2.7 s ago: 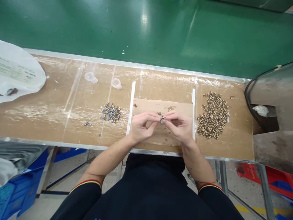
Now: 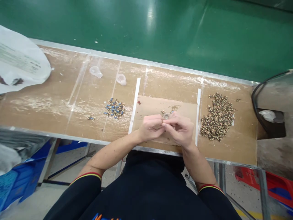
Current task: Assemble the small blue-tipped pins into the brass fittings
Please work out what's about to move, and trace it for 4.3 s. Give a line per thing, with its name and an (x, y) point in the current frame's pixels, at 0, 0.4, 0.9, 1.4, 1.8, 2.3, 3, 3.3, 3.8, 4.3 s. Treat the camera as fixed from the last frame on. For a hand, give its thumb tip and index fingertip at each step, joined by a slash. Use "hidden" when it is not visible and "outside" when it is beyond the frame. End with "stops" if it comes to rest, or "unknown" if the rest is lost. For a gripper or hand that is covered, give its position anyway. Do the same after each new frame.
small brass fitting: (170, 118) (177, 116) (186, 114) (185, 115) (171, 118) (170, 118) (167, 120) (167, 118) (167, 116) (169, 120)
left hand: (169, 124)/(166, 130) (171, 122)/(170, 121) (168, 119)/(167, 117) (168, 119)/(169, 117) (167, 119)/(170, 119) (168, 118)/(169, 119) (164, 120)/(168, 120) (165, 116)/(166, 118) (165, 115)/(166, 115) (167, 121)/(168, 121)
right hand: (164, 123)/(162, 124) (176, 118)/(174, 119) (188, 113)/(187, 112) (186, 117)/(183, 116) (173, 119)/(172, 120) (170, 118)/(170, 119) (167, 120)/(167, 121) (166, 120)/(166, 121) (168, 116)/(166, 116) (169, 120)/(166, 120)

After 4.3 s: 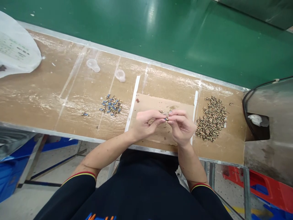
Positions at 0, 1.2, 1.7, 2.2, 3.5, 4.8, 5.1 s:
small blue-tipped pin: (166, 119) (140, 102) hidden hidden hidden hidden hidden
small brass fitting: (168, 119) (143, 103) hidden hidden hidden hidden hidden
thin wooden toothpick: hidden hidden hidden hidden hidden (165, 118) (186, 116)
small blue-tipped pin: hidden hidden hidden hidden hidden (161, 104) (168, 113)
left hand: (166, 120)/(167, 120) (139, 104)/(140, 104) (102, 103)/(101, 98) (131, 128)/(135, 125) (153, 110)/(155, 106) (163, 106)/(160, 104) (169, 114)/(168, 112)
right hand: (167, 119)/(165, 120) (176, 120)/(180, 111) (183, 119)/(196, 108) (215, 111)/(211, 102) (166, 123)/(164, 122) (166, 115)/(167, 119) (196, 115)/(192, 118)

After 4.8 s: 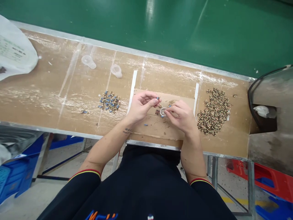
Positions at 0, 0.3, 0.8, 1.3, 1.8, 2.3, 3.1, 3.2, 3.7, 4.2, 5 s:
thin wooden toothpick: (164, 113) (185, 109) (178, 111) (177, 111) (167, 111) hidden hidden hidden hidden hidden hidden
small blue-tipped pin: (158, 98) (167, 107) (168, 111) (168, 111) (162, 107) (159, 108) (163, 106) (162, 108) (162, 107) (165, 109) (164, 108)
small brass fitting: hidden hidden hidden hidden hidden hidden hidden hidden (201, 99) (181, 106) (175, 109)
left hand: (160, 100)/(158, 98) (167, 109)/(166, 107) (168, 112)/(168, 111) (168, 113)/(168, 112) (163, 109)/(161, 107) (160, 109)/(156, 107) (163, 110)/(158, 108) (164, 110)/(158, 109) (164, 109)/(158, 108) (166, 110)/(161, 108) (166, 110)/(162, 109)
right hand: (165, 110)/(166, 114) (194, 107)/(191, 111) (185, 111)/(184, 113) (182, 110)/(181, 112) (169, 114)/(167, 114) (219, 98)/(217, 97) (205, 102)/(203, 102) (208, 101)/(206, 101) (201, 102)/(200, 100) (181, 107)/(180, 105) (178, 111)/(176, 109)

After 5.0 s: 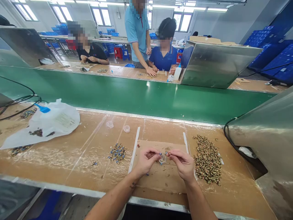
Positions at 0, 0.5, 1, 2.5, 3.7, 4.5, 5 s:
small blue-tipped pin: (161, 154) (161, 156) (162, 157) (162, 159) (162, 161) (162, 162) (164, 159)
small brass fitting: (168, 154) (168, 155) (167, 157) (165, 158) (164, 160) (164, 161) (166, 159)
left hand: (161, 155)/(160, 155) (162, 157)/(159, 155) (162, 159)/(158, 157) (162, 159)/(160, 157) (162, 162)/(162, 163) (163, 162)/(161, 163) (164, 164)/(162, 153)
right hand: (170, 155)/(168, 154) (170, 157)/(168, 157) (168, 159)/(167, 159) (165, 160)/(166, 159) (164, 162)/(165, 163) (164, 163)/(165, 165) (166, 161)/(167, 161)

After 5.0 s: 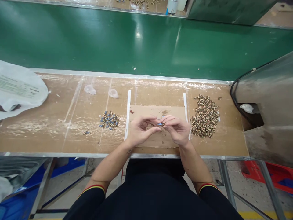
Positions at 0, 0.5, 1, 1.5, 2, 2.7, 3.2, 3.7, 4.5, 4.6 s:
left hand: (161, 129)/(158, 118) (160, 127)/(161, 126) (159, 126)/(161, 128) (160, 128)/(159, 132) (160, 128)/(159, 131) (160, 129)/(158, 131) (160, 129)/(158, 131) (159, 127)/(158, 131) (100, 118)/(93, 128) (88, 119)/(88, 131)
right hand: (163, 126)/(163, 127) (160, 127)/(162, 123) (161, 125)/(159, 129) (161, 127)/(159, 133) (160, 127)/(160, 133) (162, 127)/(162, 133) (160, 127)/(160, 133) (159, 126)/(158, 132) (180, 121)/(175, 127) (184, 117)/(178, 123)

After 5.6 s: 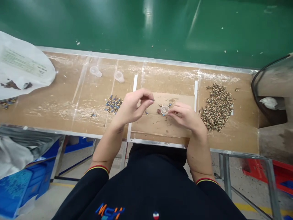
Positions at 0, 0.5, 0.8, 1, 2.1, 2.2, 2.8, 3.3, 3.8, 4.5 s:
thin wooden toothpick: hidden (164, 111) (164, 111) (164, 110) (174, 108) (174, 108) (173, 109) (165, 111) hidden hidden
small blue-tipped pin: (154, 101) (159, 104) (158, 100) (157, 99) (165, 109) (165, 109) (166, 109) (162, 108) (161, 106) (158, 102)
left hand: (152, 102)/(152, 103) (160, 105)/(158, 104) (161, 103)/(157, 102) (162, 103)/(158, 102) (164, 110)/(163, 115) (164, 110)/(164, 115) (165, 111)/(164, 116) (162, 109)/(165, 112) (162, 107)/(162, 107) (161, 104)/(155, 105)
right hand: (167, 114)/(167, 115) (163, 109)/(164, 111) (164, 108)/(164, 112) (164, 108)/(164, 112) (180, 108)/(179, 109) (179, 108)/(179, 109) (179, 108)/(179, 110) (166, 113)/(163, 112) (211, 100)/(211, 99) (210, 96)/(209, 94)

